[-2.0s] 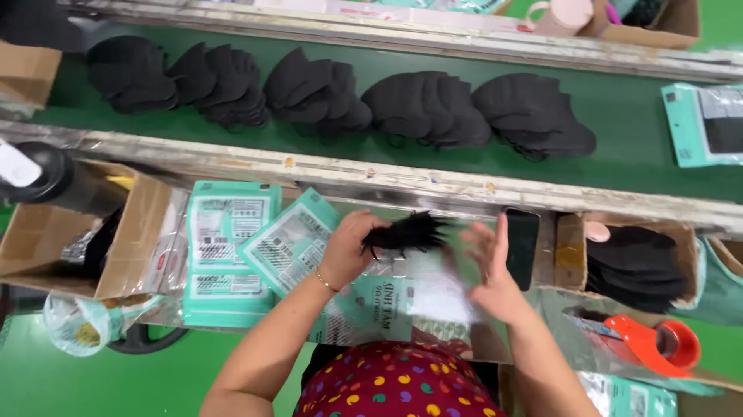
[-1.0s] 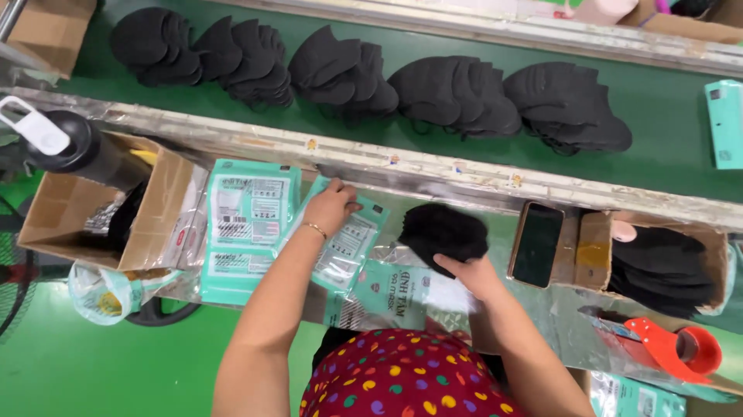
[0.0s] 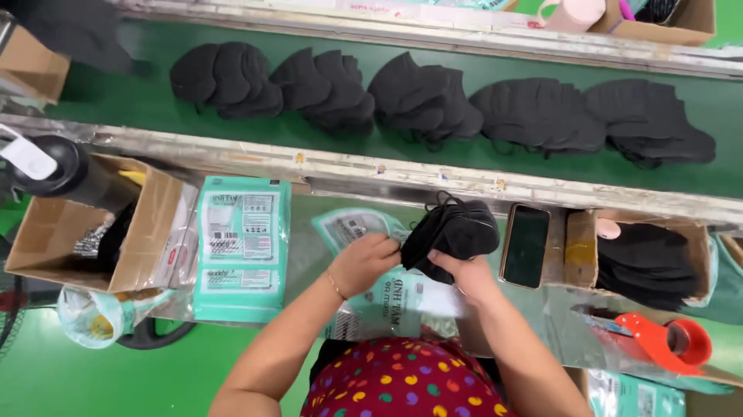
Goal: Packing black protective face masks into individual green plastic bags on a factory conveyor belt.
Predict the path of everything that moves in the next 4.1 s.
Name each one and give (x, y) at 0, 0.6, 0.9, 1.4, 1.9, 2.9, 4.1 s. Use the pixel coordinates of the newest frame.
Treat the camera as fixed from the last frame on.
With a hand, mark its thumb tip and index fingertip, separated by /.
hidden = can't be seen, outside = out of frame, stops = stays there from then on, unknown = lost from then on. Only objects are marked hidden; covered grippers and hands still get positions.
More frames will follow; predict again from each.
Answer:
stack of black face masks: (453, 237) (431, 242) (397, 258) (390, 283) (397, 286) outside hidden
stack of black face masks: (648, 120) (648, 120) (648, 120) (648, 120) (648, 120) (648, 120) (400, 244)
green plastic mask bag: (362, 237) (375, 274) (376, 287) (397, 285) (402, 284) outside hidden
left hand: (388, 264)/(398, 259) (391, 228)/(385, 225) (385, 231)/(384, 231) (413, 254)/(407, 249) (412, 255)/(410, 248) (379, 253)/(381, 240) (392, 267)/(381, 208)
right hand: (432, 256)/(438, 230) (414, 270)/(412, 253) (415, 275)/(408, 269) (421, 267)/(426, 231) (417, 260)/(414, 253) (718, 95)/(704, 104) (401, 280)/(436, 213)

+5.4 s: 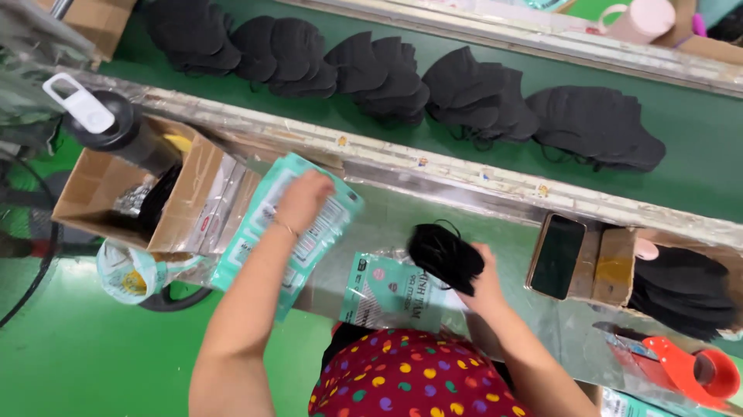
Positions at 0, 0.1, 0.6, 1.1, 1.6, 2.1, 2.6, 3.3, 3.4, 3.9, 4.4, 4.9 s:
stack of black face masks: (446, 257) (444, 261) (464, 249) (429, 290) (426, 299) (467, 287) (509, 241) hidden hidden hidden hidden hidden
stack of black face masks: (594, 127) (594, 127) (594, 127) (594, 127) (594, 127) (594, 127) (594, 127) (704, 143) outside (459, 247) (455, 240) (450, 258)
green plastic mask bag: (304, 220) (338, 219) (392, 245) (410, 277) (426, 296) (474, 284) (527, 242) hidden hidden hidden hidden hidden
green plastic mask bag: hidden hidden (284, 220) (284, 220) (284, 220) (284, 220) (284, 220) (284, 220) (284, 220) (284, 220) (284, 220) (304, 212)
left hand: (327, 193)/(330, 189) (367, 227)/(379, 218) (417, 267)/(429, 245) (440, 249)/(433, 245) (441, 263)/(435, 259) (453, 249)/(450, 246) (463, 245)/(468, 223) (412, 253)/(416, 235) (417, 251)/(421, 231) (411, 254)/(423, 223) (345, 201)/(348, 192) (320, 182)/(315, 173)
right hand: (452, 273)/(460, 257) (433, 279)/(435, 262) (427, 269)/(426, 254) (422, 295)/(425, 284) (438, 264)/(442, 259) (482, 274)/(490, 270) (559, 244)/(554, 245) (686, 161)/outside (733, 148)/outside (458, 293)/(519, 222) (448, 265)/(444, 244) (458, 274)/(460, 257)

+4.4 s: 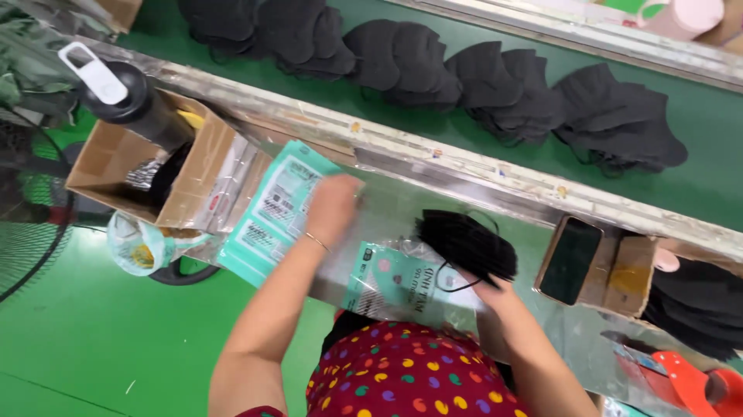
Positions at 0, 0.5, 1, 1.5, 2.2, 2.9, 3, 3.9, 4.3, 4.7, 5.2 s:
stack of black face masks: (467, 244) (462, 261) (463, 266) (473, 263) (457, 249) (431, 296) (428, 294) outside hidden hidden hidden
stack of black face masks: (618, 119) (618, 119) (618, 119) (618, 119) (618, 119) (618, 119) (618, 119) (618, 119) outside (515, 223) (450, 247)
green plastic mask bag: (288, 203) (314, 203) (313, 205) (353, 208) (421, 275) (436, 295) (433, 292) outside hidden hidden hidden
left hand: (356, 195)/(360, 186) (332, 174)/(327, 165) (332, 176)/(330, 165) (383, 211)/(382, 206) (423, 229)/(420, 224) (454, 268)/(455, 263) (453, 264)/(455, 259) (436, 248)/(440, 229) (426, 258)/(431, 244) (482, 242)/(499, 247) (433, 260)/(432, 204)
right hand: (457, 266)/(455, 245) (467, 277)/(471, 259) (471, 273)/(477, 259) (458, 293)/(457, 282) (457, 271)/(455, 259) (459, 268)/(458, 260) (458, 272)/(458, 257) outside (715, 177)/outside (524, 254)/(571, 203) (433, 281)/(463, 226)

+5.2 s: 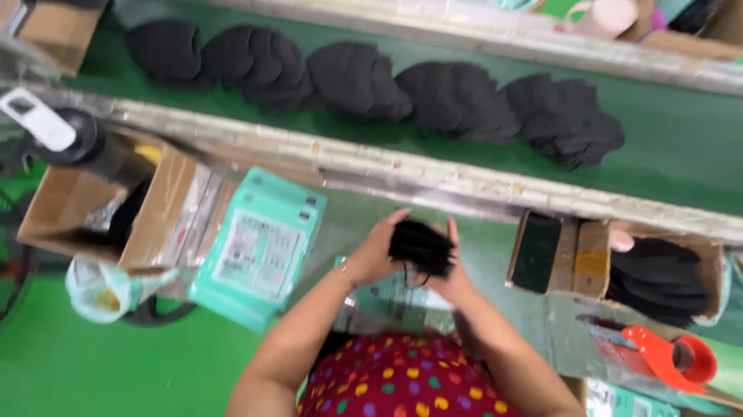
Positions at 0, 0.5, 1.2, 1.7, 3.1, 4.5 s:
stack of black face masks: (420, 247) (436, 252) (432, 237) (419, 247) (412, 296) outside
stack of black face masks: (563, 118) (563, 118) (563, 118) (563, 118) (563, 118) (422, 243)
green plastic mask bag: (257, 253) (257, 253) (358, 224) (383, 277) (412, 290) outside
left hand: (406, 261)/(399, 206) (309, 215)/(314, 206) (365, 263)/(372, 254) (382, 231)/(378, 231) (415, 262)/(409, 258) (402, 246)/(410, 220)
right hand: (409, 282)/(431, 225) (434, 265)/(430, 249) (420, 250)/(420, 236) (422, 265)/(416, 259) (433, 273)/(444, 273) (450, 276)/(510, 211)

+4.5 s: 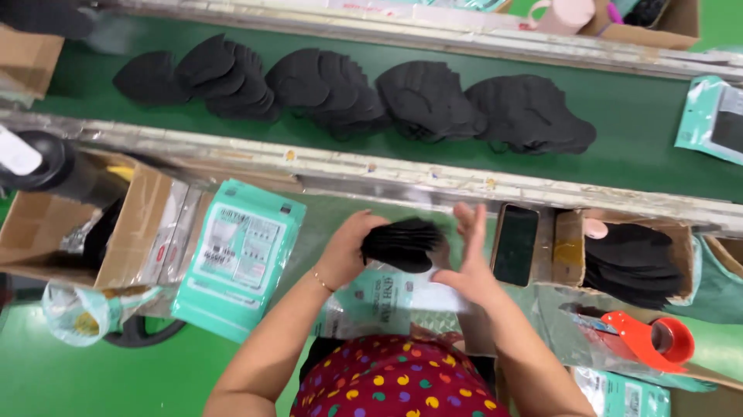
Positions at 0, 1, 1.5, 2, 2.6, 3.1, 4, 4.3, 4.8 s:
stack of black face masks: (402, 244) (438, 225) (436, 231) (411, 249) (421, 265) (421, 255) (412, 246) (390, 289) (385, 297)
green plastic mask bag: (240, 251) (240, 251) (240, 251) (240, 251) (240, 251) (247, 252) (376, 277) (381, 287) (389, 297)
left hand: (381, 249)/(386, 223) (392, 251)/(389, 223) (419, 276)/(401, 232) (366, 224)/(359, 195) (384, 275)/(401, 237) (276, 214)/(268, 211) (367, 231)/(364, 232) (398, 253)/(395, 248) (400, 262)/(395, 261)
right hand: (430, 275)/(482, 205) (461, 243)/(501, 197) (452, 252)/(485, 211) (436, 266)/(459, 223) (428, 282)/(421, 257) (429, 277)/(422, 259) (423, 262)/(417, 254) (395, 294)/(396, 284) (407, 268)/(406, 264)

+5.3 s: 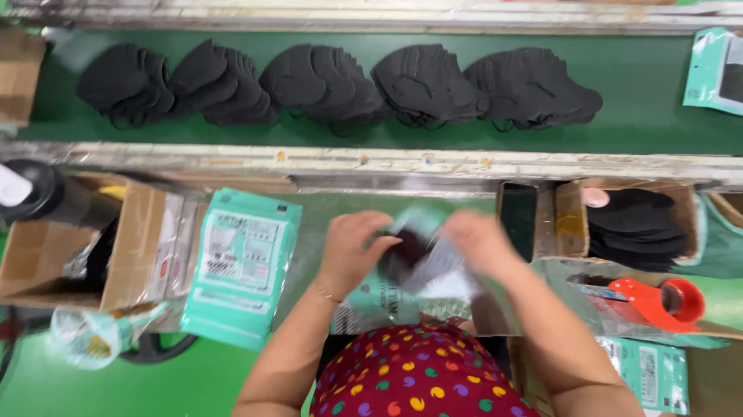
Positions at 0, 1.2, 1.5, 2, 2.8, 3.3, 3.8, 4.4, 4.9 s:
stack of black face masks: (532, 88) (429, 200) (401, 220) (392, 238) (406, 232) (409, 229) (404, 239) (373, 256) (375, 289)
green plastic mask bag: (241, 259) (241, 259) (241, 259) (241, 259) (275, 226) (317, 243) (362, 267) (365, 261) (376, 284)
green plastic mask bag: hidden hidden hidden hidden hidden (256, 217) (340, 203) stops
left hand: (393, 241)/(387, 226) (416, 236)/(424, 225) (385, 254)/(381, 197) (364, 239)/(374, 209) (324, 221)/(327, 217) (365, 238)/(356, 212) (367, 228)/(363, 224) (377, 233)/(369, 223) (389, 247)/(384, 244)
right hand: (447, 242)/(443, 237) (461, 220)/(484, 170) (406, 264)/(437, 196) (400, 251)/(401, 215) (396, 250)/(396, 236) (389, 256)/(388, 231) (395, 268)/(390, 240) (401, 273)/(396, 261) (404, 254)/(403, 251)

